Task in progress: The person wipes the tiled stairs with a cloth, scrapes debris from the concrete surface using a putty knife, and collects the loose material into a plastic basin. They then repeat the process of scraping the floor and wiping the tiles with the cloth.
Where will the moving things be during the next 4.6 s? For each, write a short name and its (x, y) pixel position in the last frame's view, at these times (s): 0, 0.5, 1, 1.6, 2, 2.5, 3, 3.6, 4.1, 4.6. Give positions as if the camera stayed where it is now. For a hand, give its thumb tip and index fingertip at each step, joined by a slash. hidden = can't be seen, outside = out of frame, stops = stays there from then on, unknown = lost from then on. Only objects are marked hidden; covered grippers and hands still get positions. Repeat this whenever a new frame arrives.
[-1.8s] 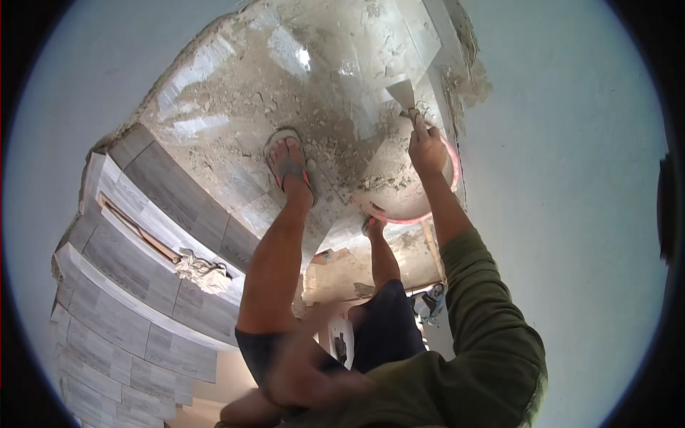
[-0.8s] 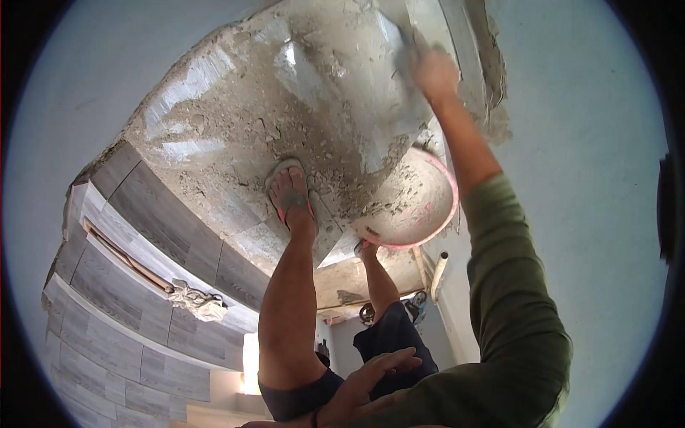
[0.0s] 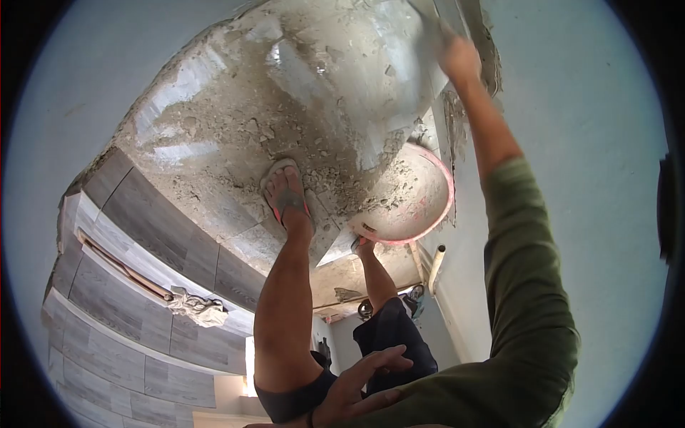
metal putty knife: (431, 17) (443, 68) (418, 65) (386, 64) (380, 66) (320, 39) (356, 33) outside outside outside
left hand: (400, 389)/(398, 342) (413, 388)/(413, 347) (398, 386)/(399, 345) (397, 390)/(398, 347) (391, 391)/(393, 350) (389, 390)/(390, 350) (386, 392)/(389, 351) (386, 397)/(390, 355) (365, 400)/(372, 357) (354, 402)/(362, 359)
right hand: (435, 38)/(438, 23) (447, 94)/(452, 77) (414, 6)/(423, 8) (391, 98)/(397, 78) (393, 108)/(396, 85) (328, 66)/(329, 35) (357, 50)/(364, 29) outside outside outside

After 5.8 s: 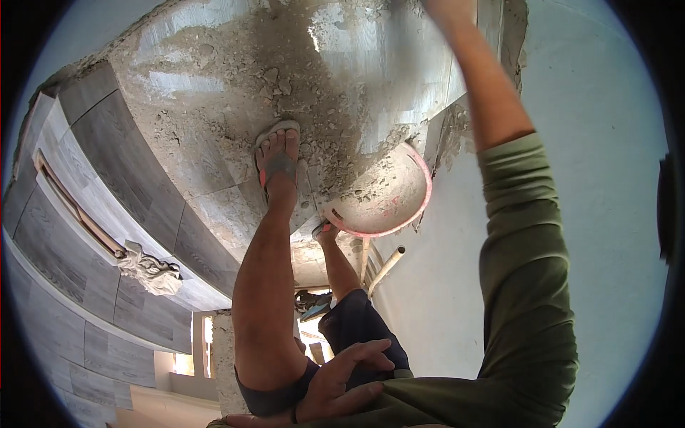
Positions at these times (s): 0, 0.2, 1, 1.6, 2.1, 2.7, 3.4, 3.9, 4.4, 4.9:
metal putty knife: hidden hidden hidden (350, 179) (331, 169) (306, 157) (247, 163) (204, 169) (252, 175) (295, 186)
left hand: (379, 389)/(384, 344) (381, 390)/(386, 346) (381, 395)/(390, 355) (353, 388)/(343, 368) (345, 329)/(338, 311) (332, 327)/(327, 311) (338, 323)/(337, 307) (322, 337)/(323, 320) (325, 335)/(325, 319) (328, 325)/(328, 307)
right hand: outside outside (290, 1)/outside (363, 187)/(359, 179) (221, 117)/(221, 103) (318, 170)/(316, 160) (178, 172)/(173, 163) (209, 178)/(205, 171) (277, 184)/(251, 174) (182, 143)/(172, 137)

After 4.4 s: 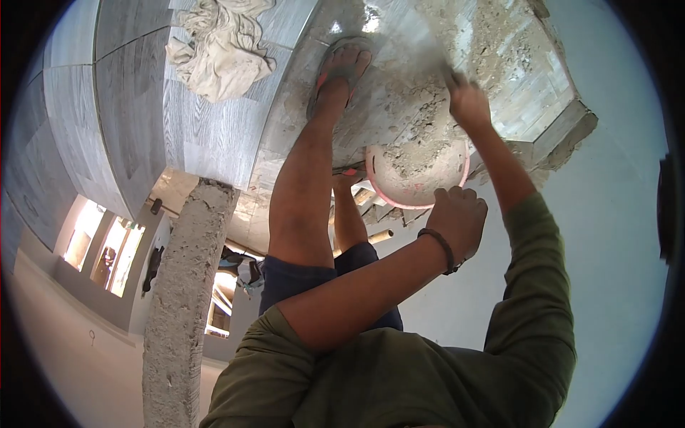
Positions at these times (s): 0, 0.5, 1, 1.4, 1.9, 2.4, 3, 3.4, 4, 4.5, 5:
metal putty knife: (443, 68) (452, 104) (458, 134) (430, 87) (438, 146) (417, 153) (455, 131) (468, 132) (485, 134) (472, 142) (525, 142)
left hand: (466, 226)/(470, 210) (461, 220)/(466, 203) (447, 239)/(453, 222) (435, 243)/(440, 229) (435, 241)/(439, 227) (428, 246)/(425, 240) (428, 245)/(424, 237) (432, 241)/(428, 234) (430, 244)/(427, 237) (431, 246)/(430, 237) (427, 246)/(422, 237)
right hand: (457, 90)/(444, 67) (456, 5)/outside (466, 158)/(462, 141) (445, 103)/(436, 83) (446, 180)/(444, 164) (420, 179)/(421, 173) (464, 157)/(463, 138) (505, 86)/(498, 68) (489, 156)/(490, 139) (478, 166)/(477, 149) (516, 151)/(516, 151)

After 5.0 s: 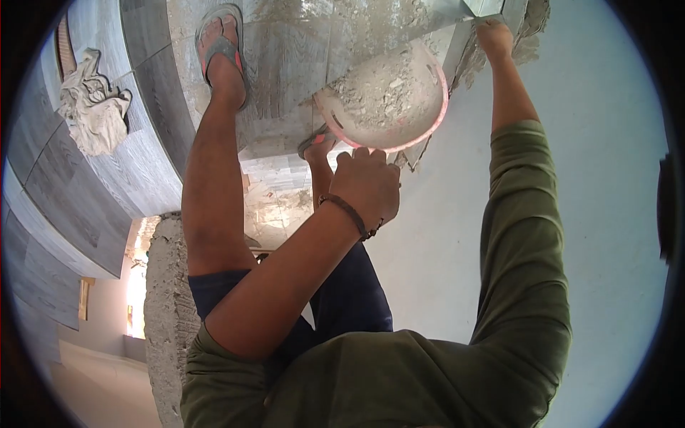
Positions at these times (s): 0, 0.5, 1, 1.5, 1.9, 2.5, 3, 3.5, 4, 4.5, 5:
metal putty knife: (483, 9) (433, 14) (392, 63) (393, 55) (393, 49) outside outside hidden hidden hidden hidden
right hand: (478, 22)/(479, 25) (449, 41)/(442, 20) (415, 84)/(398, 60) unknown

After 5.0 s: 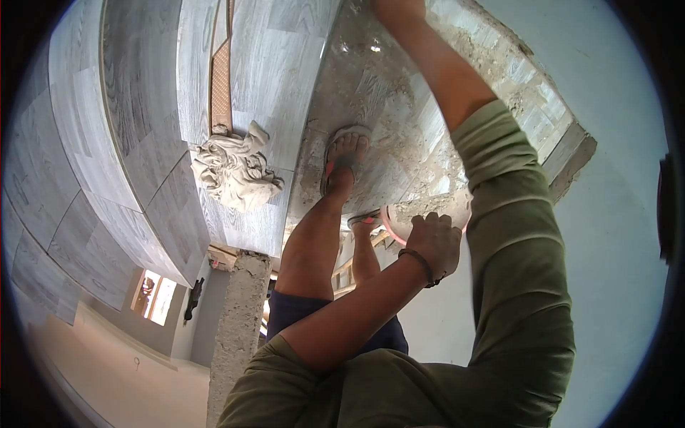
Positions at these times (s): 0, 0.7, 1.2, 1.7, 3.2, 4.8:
left hand: (447, 248)/(442, 241) (445, 242)/(443, 234) (445, 244)/(443, 234) (445, 248)/(444, 241) (447, 263)/(448, 255) unknown

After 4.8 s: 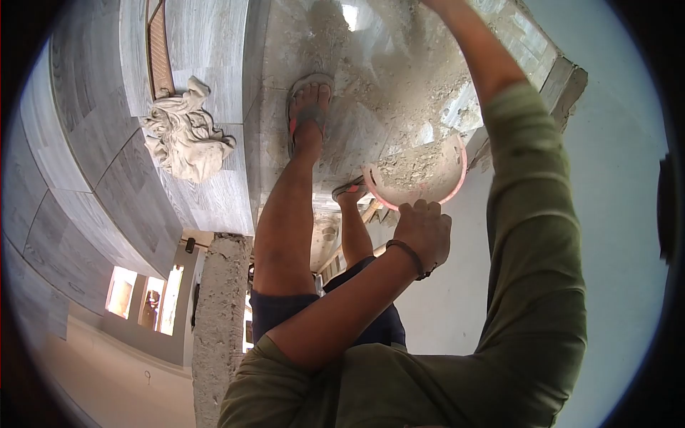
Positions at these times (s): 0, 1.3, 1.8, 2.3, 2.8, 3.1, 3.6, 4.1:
metal putty knife: hidden (153, 219) (175, 179) (213, 190) stops
crumpled off-white cloth: (186, 134) (181, 129) (334, 70) (518, 59) (443, 48) (431, 96) (485, 74) hidden

